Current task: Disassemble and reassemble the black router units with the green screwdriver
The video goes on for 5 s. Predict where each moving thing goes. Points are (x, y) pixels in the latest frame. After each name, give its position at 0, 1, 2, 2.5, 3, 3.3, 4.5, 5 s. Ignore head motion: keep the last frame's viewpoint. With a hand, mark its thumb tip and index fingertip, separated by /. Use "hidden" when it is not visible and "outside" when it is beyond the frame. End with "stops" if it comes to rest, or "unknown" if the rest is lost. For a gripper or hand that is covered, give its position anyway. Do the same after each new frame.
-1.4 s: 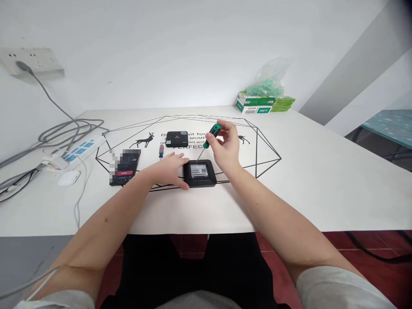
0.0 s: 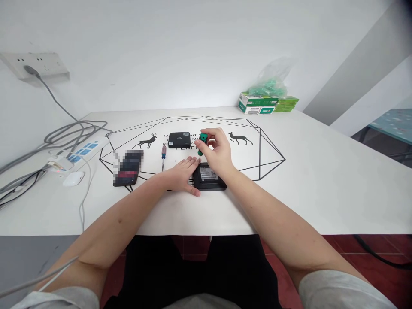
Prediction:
right hand: (196, 141)/(199, 133) (206, 142)/(202, 132) (203, 144)/(200, 130) (205, 140)/(200, 132) (205, 145)/(199, 130) (209, 141)/(199, 132) (201, 142)/(200, 129) (200, 144)/(200, 128)

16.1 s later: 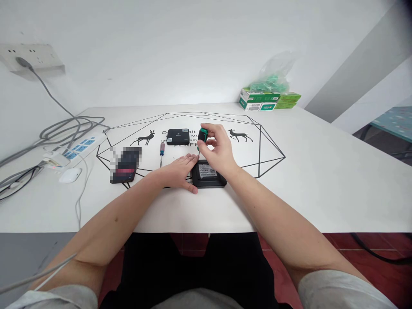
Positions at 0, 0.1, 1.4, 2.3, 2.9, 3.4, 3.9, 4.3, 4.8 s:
green and black screwdriver: (202, 140) (202, 140) (209, 136) (212, 135) (209, 137) (208, 144) (203, 146) (202, 146) (202, 153)
left hand: (200, 194)/(200, 155) (200, 194)/(200, 155) (200, 184)/(199, 158) (170, 158)/(170, 162) (170, 156)/(169, 161) (196, 191)/(199, 161) (197, 185)/(204, 161) (199, 188)/(206, 159) (202, 187)/(205, 159)
right hand: (200, 142)/(199, 127) (200, 143)/(199, 127) (206, 136)/(211, 120) (209, 135)/(216, 119) (205, 136)/(211, 123) (206, 142)/(207, 126) (200, 148)/(199, 133) (199, 150)/(198, 134) (192, 153)/(197, 144)

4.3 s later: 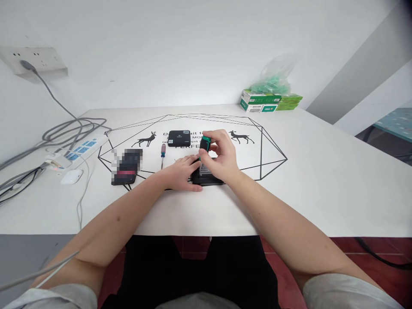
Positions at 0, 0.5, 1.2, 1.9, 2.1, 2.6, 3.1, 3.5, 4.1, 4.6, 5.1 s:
right hand: (201, 152)/(200, 136) (194, 155)/(199, 146) (198, 150)/(198, 146) (207, 144)/(198, 141) (195, 151)/(196, 144) (198, 149)/(198, 143) (199, 150)/(199, 144) (209, 148)/(200, 141) (207, 147)/(196, 141) (207, 148)/(197, 141) (204, 152)/(203, 134)

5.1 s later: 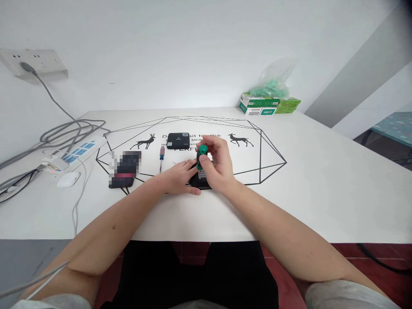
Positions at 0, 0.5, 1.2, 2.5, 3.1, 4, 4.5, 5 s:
green and black screwdriver: (202, 157) (202, 157) (202, 158) (200, 155) (204, 153) (233, 135) stops
left hand: (202, 195)/(207, 166) (202, 195)/(207, 165) (201, 194)/(207, 165) (201, 194)/(207, 165) (201, 194)/(206, 169) (176, 160)/(176, 165) (171, 160)/(170, 165) (169, 160)/(170, 164)
right hand: (203, 156)/(201, 138) (196, 155)/(195, 145) (203, 154)/(197, 143) (197, 156)/(196, 141) (201, 153)/(203, 139) (236, 127)/(242, 122) stops

